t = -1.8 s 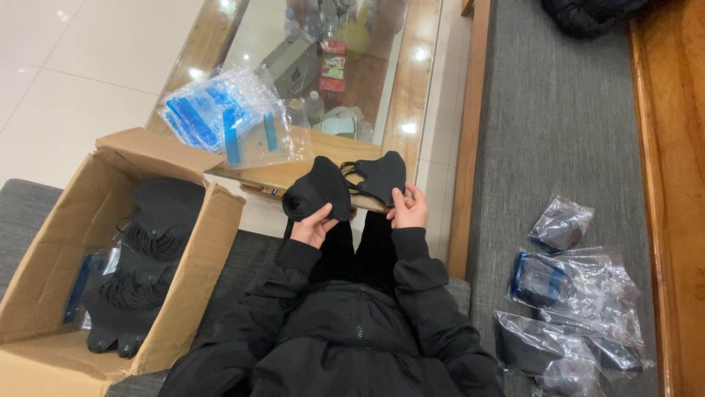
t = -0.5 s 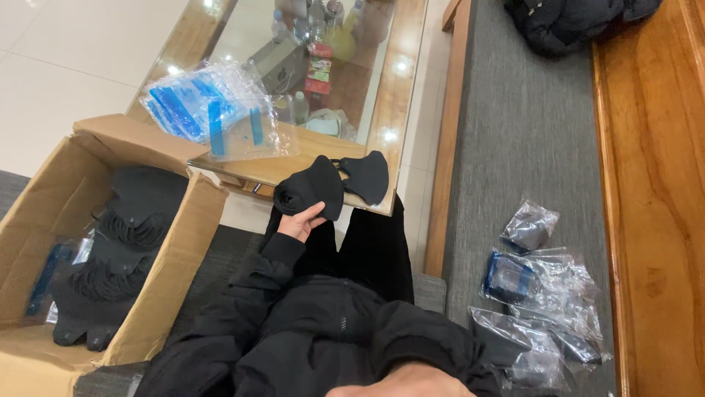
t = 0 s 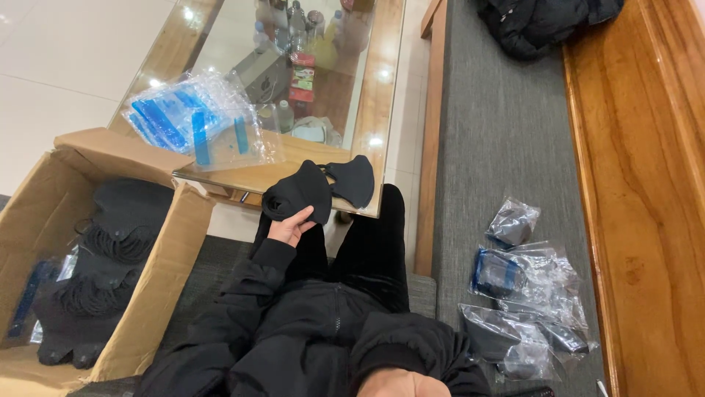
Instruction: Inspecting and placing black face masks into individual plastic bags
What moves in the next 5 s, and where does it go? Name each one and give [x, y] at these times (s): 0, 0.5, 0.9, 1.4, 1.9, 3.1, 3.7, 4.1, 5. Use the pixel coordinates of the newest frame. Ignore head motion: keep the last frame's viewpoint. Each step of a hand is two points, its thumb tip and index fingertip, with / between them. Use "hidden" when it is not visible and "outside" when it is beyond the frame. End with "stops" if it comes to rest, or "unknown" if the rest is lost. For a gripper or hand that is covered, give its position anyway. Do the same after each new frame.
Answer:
stack of black face masks: [297, 195] [296, 197] [299, 196] [297, 204] [289, 198] [294, 196] [309, 208] [307, 210] [289, 203]
black face mask: hidden hidden hidden hidden [313, 187] [349, 178] stops
left hand: [311, 211]/[301, 193] [310, 211]/[301, 197] [313, 208]/[300, 193] [321, 216]/[304, 200] [310, 206]/[293, 196] [306, 209]/[292, 193] [327, 221]/[315, 207] [327, 223]/[317, 210] [314, 208]/[294, 197]

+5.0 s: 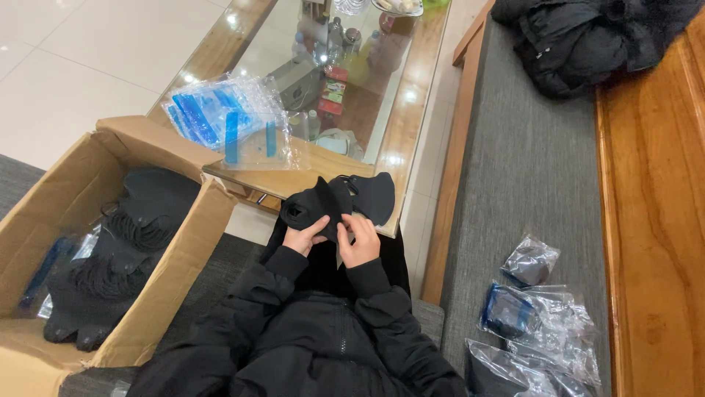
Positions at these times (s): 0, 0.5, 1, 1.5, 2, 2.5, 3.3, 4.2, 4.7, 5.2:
stack of black face masks: [308, 208] [306, 206] [311, 204] [316, 207] [326, 209] [328, 220] [322, 218] [310, 210] [310, 199] [316, 205]
black face mask: [334, 203] [347, 198] [371, 193] [373, 194] [379, 193] [379, 193] [379, 193] [379, 193] hidden hidden
black face mask: hidden hidden hidden hidden hidden hidden hidden [335, 204] [374, 191] [373, 194]
left hand: [331, 217]/[313, 203] [326, 218]/[316, 204] [321, 216]/[317, 208] [325, 218]/[315, 203] [335, 224]/[327, 206] [343, 236]/[335, 218] [340, 233]/[330, 216] [333, 226]/[322, 208] [321, 221]/[316, 209] [326, 222]/[320, 205]
right hand: [340, 223]/[342, 217] [367, 213]/[370, 208] [386, 212]/[389, 209] [382, 216]/[388, 205] [348, 224]/[361, 202] [351, 216]/[362, 193] [345, 220]/[349, 213] [358, 218]/[360, 212] [383, 211]/[385, 210] [381, 217]/[387, 208]

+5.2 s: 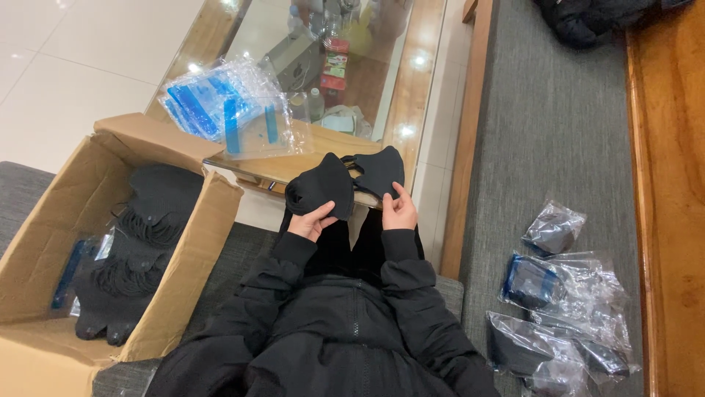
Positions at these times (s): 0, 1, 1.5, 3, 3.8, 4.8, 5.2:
stack of black face masks: [321, 189] [336, 205] [329, 202] [314, 185] [325, 194] [333, 210] [323, 199]
left hand: [333, 206]/[325, 188] [349, 219]/[337, 199] [347, 216]/[335, 197] [329, 205]/[323, 202] [335, 205]/[327, 188] [352, 224]/[346, 205] [345, 215]/[334, 194]
right hand: [389, 196]/[395, 186] [360, 194]/[366, 171] [352, 202]/[355, 196] [393, 189]/[395, 186] [366, 195]/[374, 181] [362, 199]/[360, 194] [350, 207]/[353, 199]

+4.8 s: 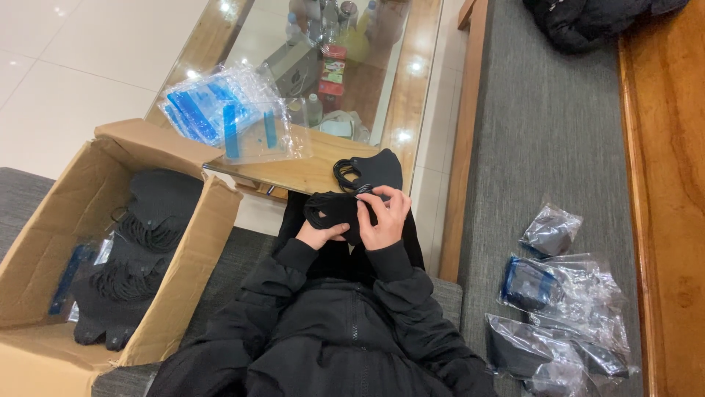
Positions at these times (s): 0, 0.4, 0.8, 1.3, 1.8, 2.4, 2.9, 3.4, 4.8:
stack of black face masks: [332, 213] [321, 202] [321, 197] [312, 188] [317, 191] [332, 201] [337, 213] [330, 209] [316, 189]
black face mask: hidden [344, 193] [346, 187] [378, 172] [376, 174] [381, 172] [381, 172] [381, 172] hidden
left hand: [350, 226]/[344, 208] [343, 218]/[332, 197] [341, 215]/[328, 195] [325, 201]/[320, 200] [330, 208]/[323, 197] [344, 215]/[332, 196] [351, 226]/[341, 205] [347, 220]/[338, 202] [330, 206]/[324, 197]
right hand: [359, 201]/[357, 196] [348, 209]/[351, 202] [354, 208]/[356, 203] [390, 192]/[393, 188] [391, 196]/[397, 184] [360, 207]/[371, 184] [364, 200]/[366, 182] [354, 205]/[357, 199] [389, 188]/[397, 184]

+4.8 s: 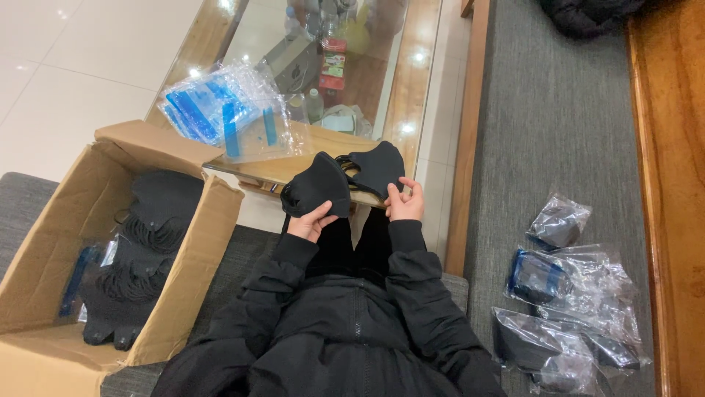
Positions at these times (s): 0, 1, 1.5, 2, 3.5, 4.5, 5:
stack of black face masks: [317, 187] [270, 234] [299, 189] [364, 185] [296, 182] [347, 177] [352, 188]
black face mask: hidden hidden hidden hidden [385, 153] [394, 126] [394, 126]
left hand: [332, 205]/[326, 195] [284, 249]/[275, 232] [311, 203]/[300, 190] [371, 197]/[366, 192] [313, 192]/[294, 189] [355, 182]/[345, 174] [359, 203]/[355, 195]
right hand: [391, 184]/[399, 180] [429, 234]/[425, 223] [458, 232]/[451, 225] [391, 166]/[397, 147] [389, 186]/[396, 180] [375, 175]/[387, 155] [378, 168]/[386, 145]

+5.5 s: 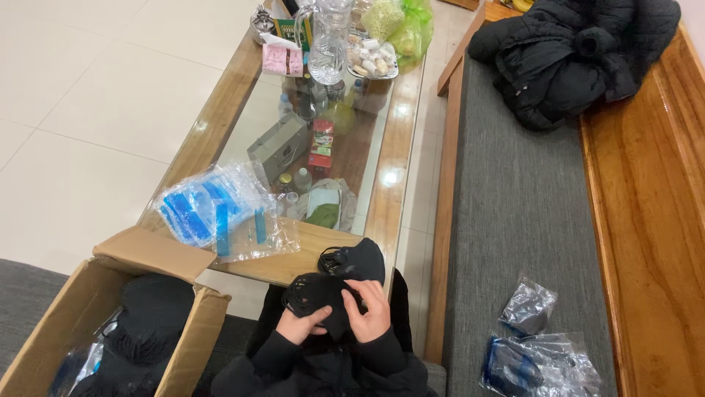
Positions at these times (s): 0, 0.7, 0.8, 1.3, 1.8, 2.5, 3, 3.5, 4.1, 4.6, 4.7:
stack of black face masks: [317, 297] [304, 287] [293, 281] [285, 279] [294, 283] [324, 289] [325, 303] [308, 291] [285, 276] [290, 281] [293, 283]
black face mask: hidden [331, 275] [345, 266] [356, 264] [355, 266] [362, 259] [362, 259] [362, 259] hidden hidden hidden
black face mask: hidden hidden hidden hidden hidden hidden hidden [327, 286] [347, 263] [357, 265] [357, 265]
left hand: [330, 309]/[326, 297] [321, 305]/[313, 290] [310, 300]/[297, 286] [298, 297]/[286, 282] [304, 299]/[288, 281] [332, 305]/[327, 291] [334, 314]/[333, 305] [324, 301]/[322, 293] [303, 291]/[287, 283] [306, 297]/[287, 285] [309, 299]/[289, 285]
right hand: [345, 292]/[345, 286] [352, 287]/[354, 282] [361, 280]/[363, 278] [371, 277]/[376, 272] [368, 279]/[375, 277] [345, 292]/[356, 267] [353, 284]/[350, 274] [341, 297]/[343, 287] [359, 283]/[364, 279] [370, 282]/[381, 268] [373, 283]/[383, 268]

